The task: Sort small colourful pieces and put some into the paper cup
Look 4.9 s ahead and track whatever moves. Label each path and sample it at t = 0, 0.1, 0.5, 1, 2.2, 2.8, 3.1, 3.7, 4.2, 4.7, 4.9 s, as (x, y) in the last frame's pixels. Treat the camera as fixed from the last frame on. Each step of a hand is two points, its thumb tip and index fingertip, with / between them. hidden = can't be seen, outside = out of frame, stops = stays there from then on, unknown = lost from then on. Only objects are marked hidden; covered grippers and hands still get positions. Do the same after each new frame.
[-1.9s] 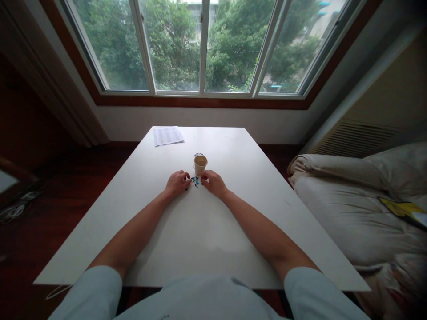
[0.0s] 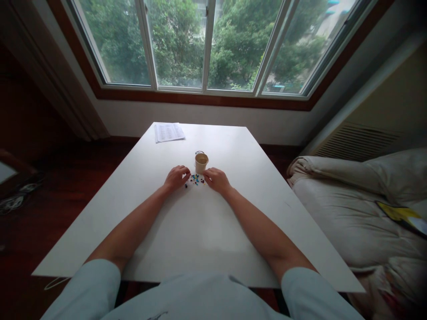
left hand: (189, 174)/(189, 175) (188, 173)/(188, 175) (183, 185)/(184, 182) (188, 183)/(191, 183) (188, 186)/(192, 185) (190, 183)/(192, 183) stops

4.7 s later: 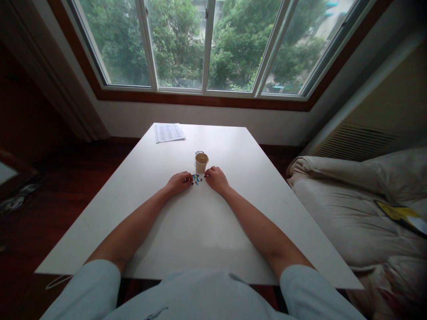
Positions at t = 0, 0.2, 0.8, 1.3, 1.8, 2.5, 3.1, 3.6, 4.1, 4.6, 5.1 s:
right hand: (208, 177)/(205, 176) (208, 177)/(205, 176) (208, 178)/(205, 176) (207, 178)/(204, 177) (208, 175)/(206, 175) (211, 171)/(206, 172) (208, 170)/(207, 158) (204, 173)/(203, 159) (206, 172)/(203, 171) (197, 176)/(198, 180) (197, 178)/(198, 180)

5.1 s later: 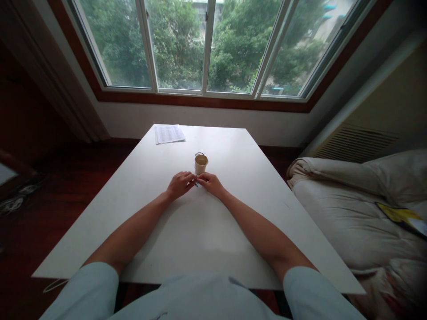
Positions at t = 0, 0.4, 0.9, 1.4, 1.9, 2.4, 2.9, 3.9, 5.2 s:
small pale piece: (196, 178) (201, 175) (206, 170) (207, 169) (206, 170) (206, 169) (206, 170) (209, 180) (209, 180)
right hand: (197, 180)/(198, 182) (202, 175)/(202, 177) (208, 171)/(207, 170) (209, 169)/(208, 169) (208, 171)/(207, 170) (208, 170)/(207, 170) (208, 171)/(206, 170) (211, 168)/(210, 168) (207, 158)/(205, 157)

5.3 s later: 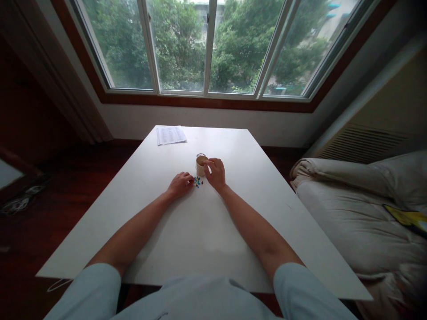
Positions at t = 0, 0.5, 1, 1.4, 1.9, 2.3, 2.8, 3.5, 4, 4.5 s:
small teal piece: hidden (198, 181) (198, 182) (198, 180) (198, 173) (199, 169) (202, 167) stops
right hand: (205, 164)/(203, 163) (203, 178)/(204, 179) (203, 185)/(201, 183) (201, 183)/(200, 182) (200, 175)/(199, 176) (201, 172)/(199, 174) (204, 170)/(201, 170) stops

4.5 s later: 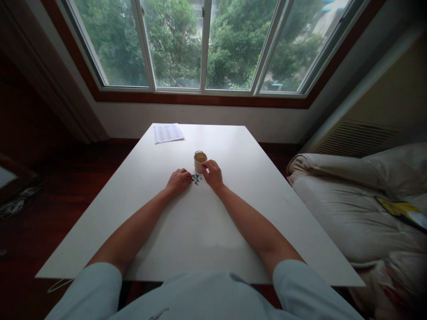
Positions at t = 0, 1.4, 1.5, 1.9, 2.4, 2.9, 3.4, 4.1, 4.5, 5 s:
right hand: (204, 167)/(202, 168) (198, 174)/(196, 174) stops

